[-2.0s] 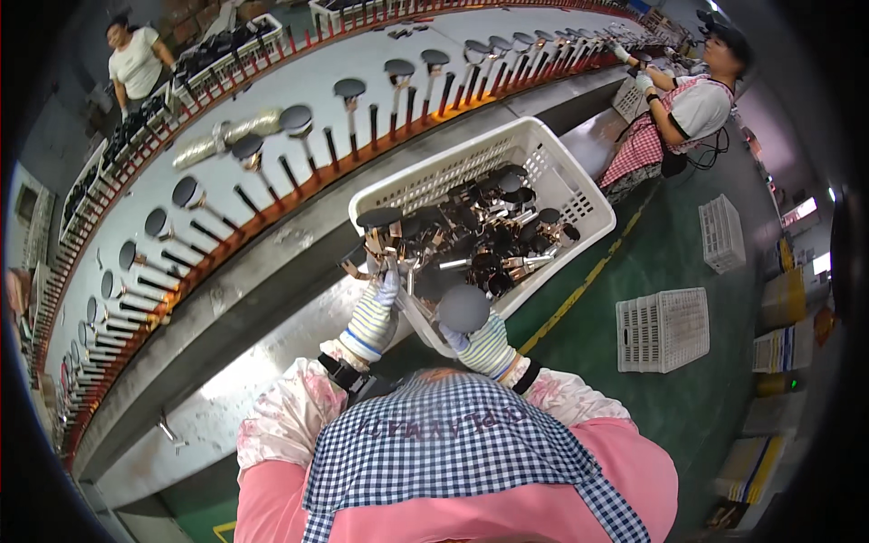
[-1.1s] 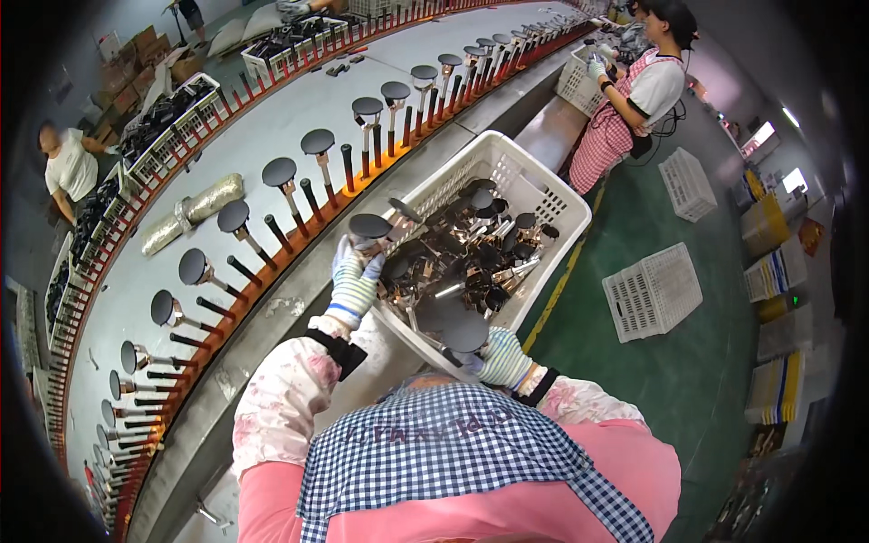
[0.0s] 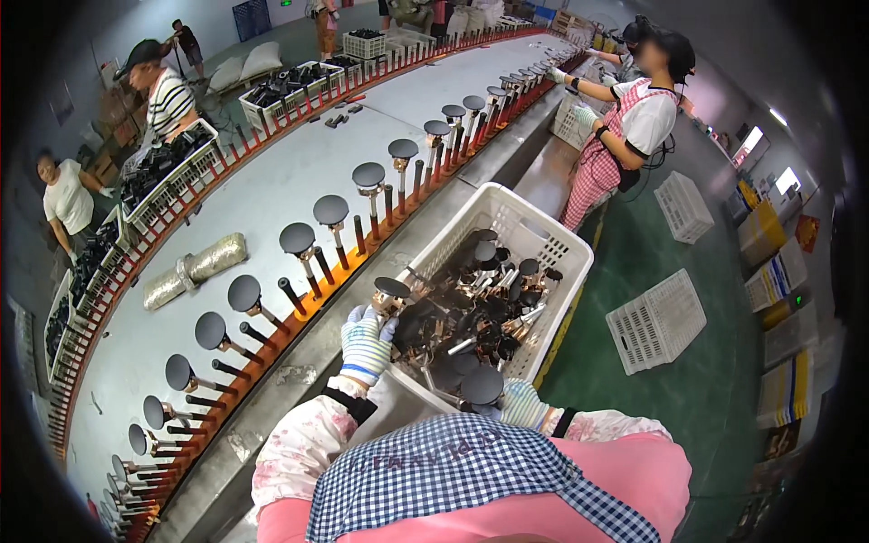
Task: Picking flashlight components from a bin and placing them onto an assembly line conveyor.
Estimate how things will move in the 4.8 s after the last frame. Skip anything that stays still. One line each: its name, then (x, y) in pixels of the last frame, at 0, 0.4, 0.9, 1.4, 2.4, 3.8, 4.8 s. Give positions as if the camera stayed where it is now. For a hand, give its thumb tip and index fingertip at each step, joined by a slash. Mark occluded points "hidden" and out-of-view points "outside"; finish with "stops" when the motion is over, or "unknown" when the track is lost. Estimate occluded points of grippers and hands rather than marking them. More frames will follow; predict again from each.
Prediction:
black-disc metal component: hidden hidden hidden hidden hidden (532, 126) (542, 107)
black-disc metal component: (390, 292) (411, 271) (439, 242) (463, 215) (493, 173) (520, 132) (533, 113)
black-disc metal component: (482, 387) (498, 363) (521, 333) (541, 301) (572, 241) (591, 181) (594, 152)
left hand: (393, 323)/(378, 308) (415, 298)/(400, 288) (439, 268)/(422, 256) (465, 239)/(449, 229) (497, 193)/(482, 185) (527, 146)/(511, 143) (539, 124)/(525, 119)
right hand: (474, 411)/(482, 400) (495, 386)/(505, 375) (520, 355)/(527, 345) (541, 320)/(545, 314) (576, 250)/(571, 259) (594, 185)/(590, 196) (595, 154)/(592, 165)

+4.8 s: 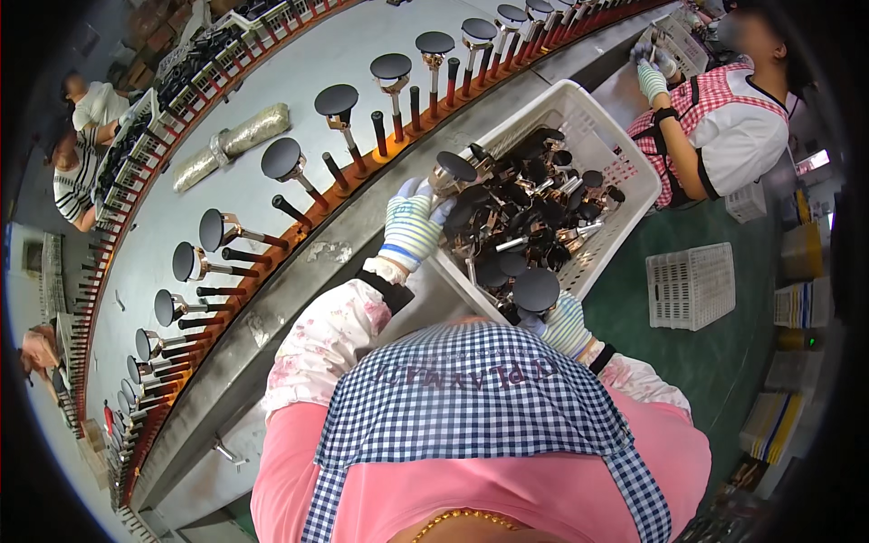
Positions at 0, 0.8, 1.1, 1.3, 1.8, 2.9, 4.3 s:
black-disc metal component: (479, 157) hidden hidden hidden hidden hidden (601, 60)
black-disc metal component: (452, 171) (500, 136) (509, 127) (516, 121) (533, 106) (565, 82) (591, 63)
black-disc metal component: (535, 291) (572, 235) (577, 217) (582, 209) (593, 191) (618, 156) (638, 123)
left hand: (450, 203)/(434, 182) (490, 165)/(474, 144) (501, 154)/(487, 137) (508, 147)/(497, 130) (526, 130)/(515, 118) (561, 101)/(549, 88) (592, 77)/(584, 67)
right hand: (518, 312)/(523, 306) (559, 252)/(557, 248) (557, 230)/(555, 226) (558, 214)/(556, 211) (574, 198)/(571, 195) (608, 168)/(604, 169) (636, 129)/(633, 135)

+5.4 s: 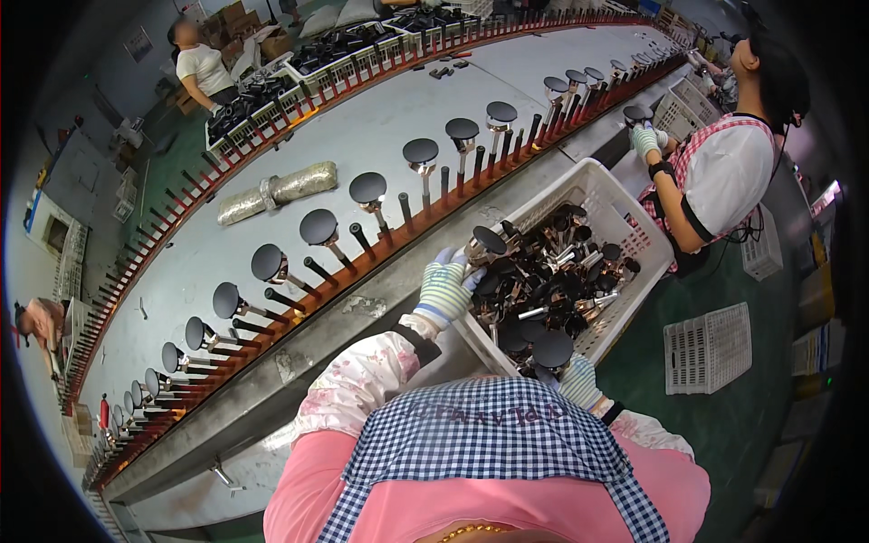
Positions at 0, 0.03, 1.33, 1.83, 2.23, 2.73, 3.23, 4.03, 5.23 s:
black-disc metal component: (509, 232) (512, 230) (589, 166) (577, 131) (560, 92) (525, 108) (506, 107) (514, 115) (514, 115)
black-disc metal component: (486, 243) (489, 241) (582, 167) (560, 141) (530, 115) (489, 136) (475, 141) (533, 159) (567, 88)
black-disc metal component: (551, 350) (553, 348) (617, 278) (633, 251) (636, 246) (645, 226) (652, 211) (665, 191) (682, 163)
left hand: (479, 274)/(472, 252) (481, 272)/(473, 250) (554, 211)/(546, 194) (550, 176)/(546, 175) (535, 141)/(529, 136) (501, 143)/(487, 134) (480, 144)/(469, 138) (518, 177)/(504, 173) (559, 97)/(557, 101)
right hand: (533, 370)/(542, 369) (535, 368)/(544, 367) (607, 293)/(609, 296) (626, 265)/(624, 267) (627, 263)/(625, 263) (637, 236)/(635, 242) (648, 220)/(647, 225) (662, 198)/(661, 204) (680, 167)/(676, 172)

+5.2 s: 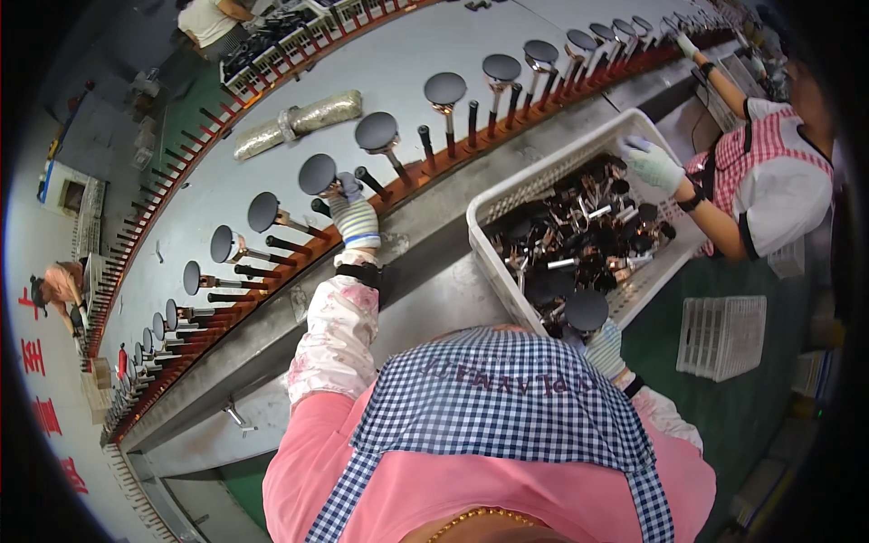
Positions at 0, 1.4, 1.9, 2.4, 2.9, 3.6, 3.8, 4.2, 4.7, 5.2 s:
black-disc metal component: (320, 178) (482, 80) (482, 80) (482, 80) hidden hidden hidden hidden hidden hidden
black-disc metal component: (585, 312) (643, 163) (667, 143) (677, 127) (687, 115) (664, 51) (634, 28) (619, 24) (611, 31) (640, 20)
black-disc metal component: hidden hidden hidden hidden hidden (711, 115) (720, 144) (719, 141) (723, 139) (728, 80)
left hand: (345, 174)/(347, 177) (608, 203)/(604, 195) (628, 180)/(623, 177) (640, 162)/(636, 161) (655, 147)/(651, 145) (649, 74)/(643, 66) (628, 45)/(622, 36) (616, 42)/(611, 36) (609, 61)/(598, 54) (718, 102)/(709, 87)
right hand: (564, 329)/(566, 323) (618, 240)/(614, 228) (674, 183)/(674, 182) (638, 200)/(632, 194) (684, 128)/(683, 123) (725, 126)/(719, 123) (715, 151)/(712, 149) (718, 146)/(716, 149) (723, 144)/(722, 143) (727, 87)/(716, 84)

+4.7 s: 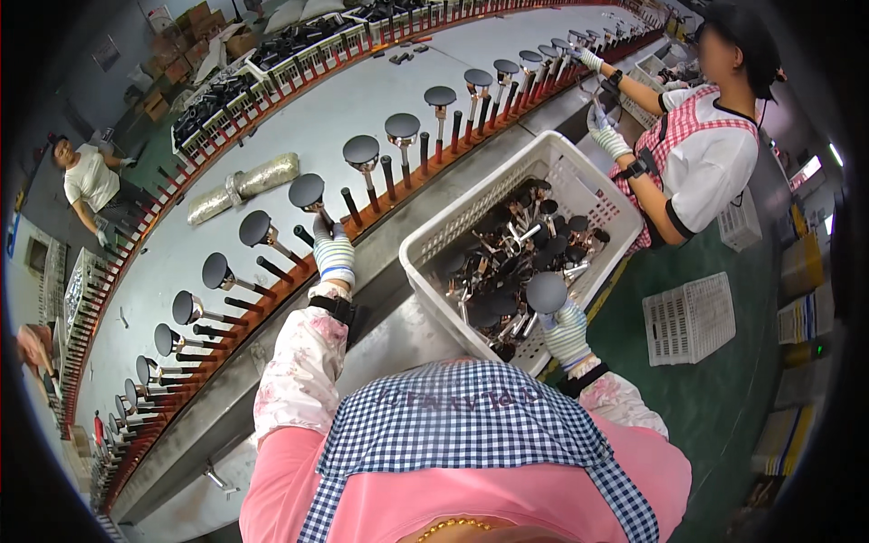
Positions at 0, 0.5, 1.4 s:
black-disc metal component: (546, 295) (550, 196) (513, 181)
left hand: (338, 224)/(327, 214) (509, 259)/(505, 222) (508, 196)/(510, 187)
right hand: (539, 309)/(544, 301) (529, 229)/(517, 216) (510, 248)/(512, 250)

